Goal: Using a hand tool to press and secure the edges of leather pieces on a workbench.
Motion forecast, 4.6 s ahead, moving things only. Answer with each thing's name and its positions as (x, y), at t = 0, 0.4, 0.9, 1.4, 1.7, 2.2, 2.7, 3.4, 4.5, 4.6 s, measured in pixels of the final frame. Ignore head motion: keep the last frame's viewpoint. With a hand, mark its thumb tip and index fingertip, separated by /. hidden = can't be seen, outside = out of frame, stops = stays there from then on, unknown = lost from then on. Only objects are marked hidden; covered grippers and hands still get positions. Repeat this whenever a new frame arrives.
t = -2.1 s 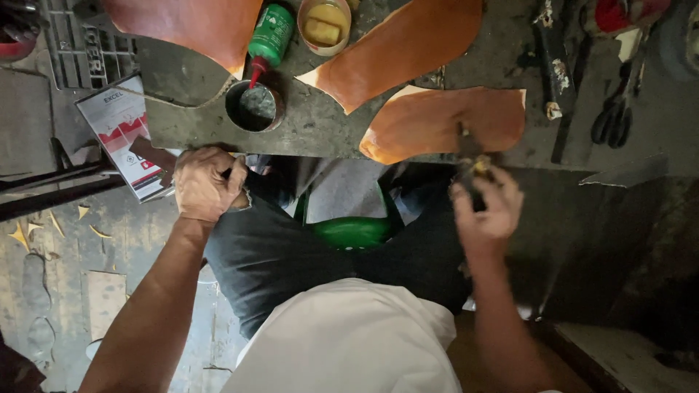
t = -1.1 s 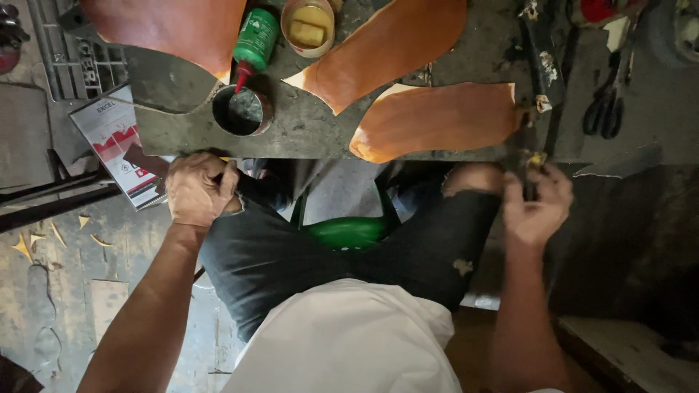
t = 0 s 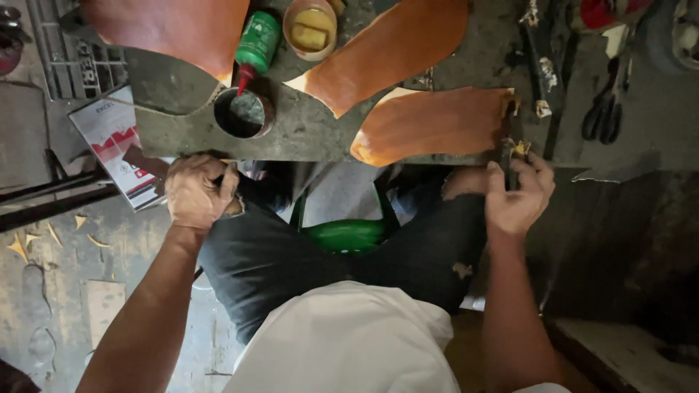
dark pliers-like tool with sponge tip: (510, 146) (455, 138) (415, 165) (526, 154) (480, 178) (473, 162) (524, 158) (444, 182) (469, 168) (444, 172)
left hand: (239, 152)/(222, 171) (238, 164)/(226, 177) (238, 165)/(224, 176) (233, 163)/(223, 181) (237, 166)/(223, 181) (242, 164)/(224, 177) (233, 162)/(217, 184) (240, 163)/(224, 177) stops
right hand: (494, 165)/(510, 167) (440, 161)/(458, 160) (407, 188)/(422, 182) (510, 175)/(526, 170) (469, 195)/(483, 193) (459, 184)/(475, 182) (513, 182)/(526, 174) (432, 203)/(447, 200) (452, 192)/(466, 192) (429, 193)/(443, 191)

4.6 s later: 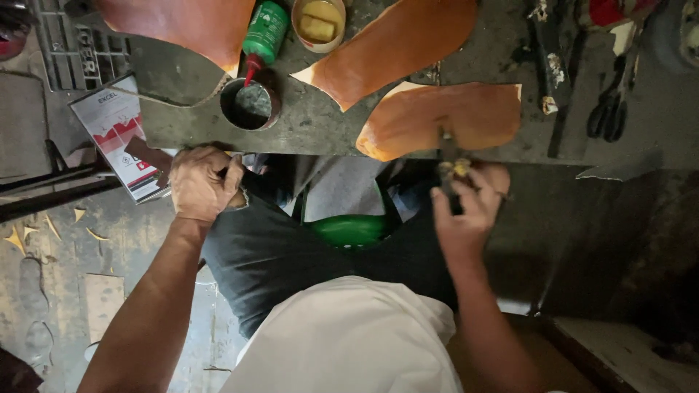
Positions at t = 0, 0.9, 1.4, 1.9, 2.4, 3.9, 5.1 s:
dark pliers-like tool with sponge tip: (450, 167) (509, 147) (415, 154) (430, 145) (471, 135) (412, 135) (403, 63)
right hand: (434, 188)/(448, 186) (492, 164)/(508, 167) (403, 178)/(418, 173) (418, 165)/(435, 159) (456, 157)/(474, 154) (411, 155)/(426, 151) (401, 91)/(404, 76)

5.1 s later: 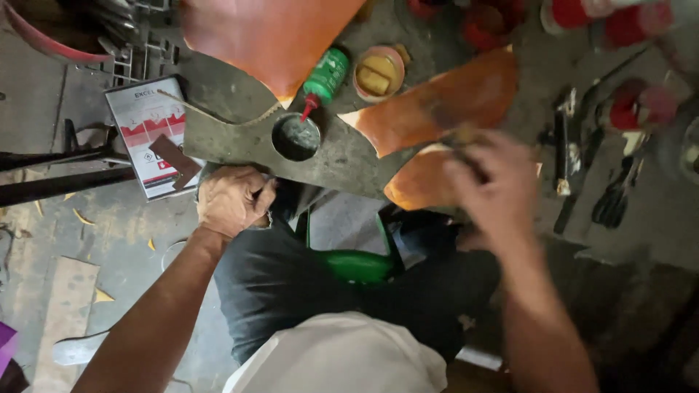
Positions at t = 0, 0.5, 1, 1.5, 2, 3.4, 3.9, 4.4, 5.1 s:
dark pliers-like tool with sponge tip: (457, 138) (532, 20) (545, 34) (463, 136) (544, 98) (473, 115) (427, 136) (402, 146) (421, 143)
left hand: (275, 181)/(256, 197) (269, 179)/(252, 198) (270, 179)/(252, 196) (282, 178)/(259, 196) (283, 178)/(257, 197) (283, 173)/(257, 190) (277, 176)/(257, 195) (282, 166)/(256, 181) (281, 175)/(262, 188)
right hand: (451, 162)/(454, 149) (530, 37)/(549, 7) (556, 60)/(575, 42) (456, 157)/(470, 149) (532, 111)/(547, 109) (464, 138)/(477, 133) (423, 158)/(434, 151) (399, 166)/(413, 157) (416, 164)/(428, 161)

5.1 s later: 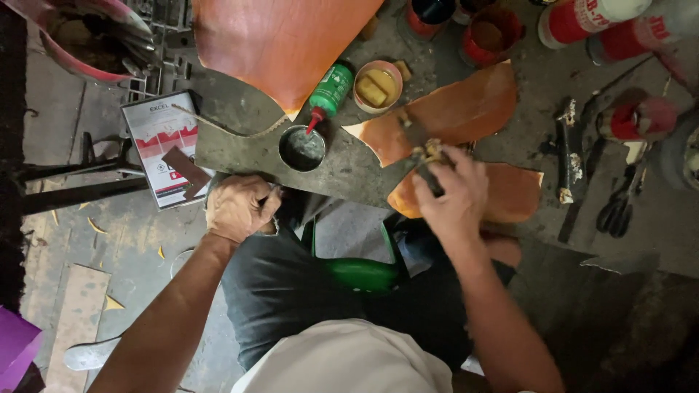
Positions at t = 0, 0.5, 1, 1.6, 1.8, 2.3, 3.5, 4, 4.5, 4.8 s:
dark pliers-like tool with sponge tip: (422, 153) (434, 154) (529, 126) (530, 126) (526, 145) (486, 168) (411, 184) (456, 174) (398, 189) (428, 177)
right hand: (417, 174)/(428, 171) (428, 176)/(442, 170) (516, 140)/(533, 138) (522, 149)/(535, 142) (516, 162)/(530, 161) (479, 189)/(494, 186) (406, 208)/(418, 200) (444, 192)/(458, 194) (394, 213)/(405, 206) (421, 198)/(432, 195)

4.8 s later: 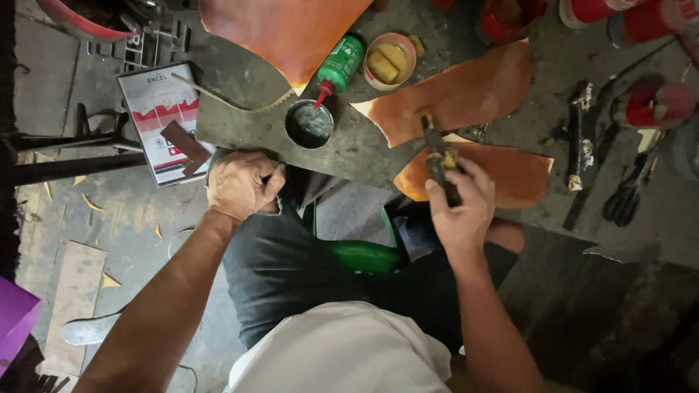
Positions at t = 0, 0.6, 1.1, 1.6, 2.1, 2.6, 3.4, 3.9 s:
dark pliers-like tool with sponge tip: (439, 157) (514, 127) (538, 105) (440, 142) (434, 134) (557, 90) (481, 111) (412, 132)
right hand: (431, 179)/(442, 176) (501, 144)/(517, 144) (524, 124)/(537, 120) (427, 163)/(444, 158) (424, 153)/(439, 146) (543, 105)/(557, 103) (470, 130)/(484, 126) (410, 158)/(419, 148)

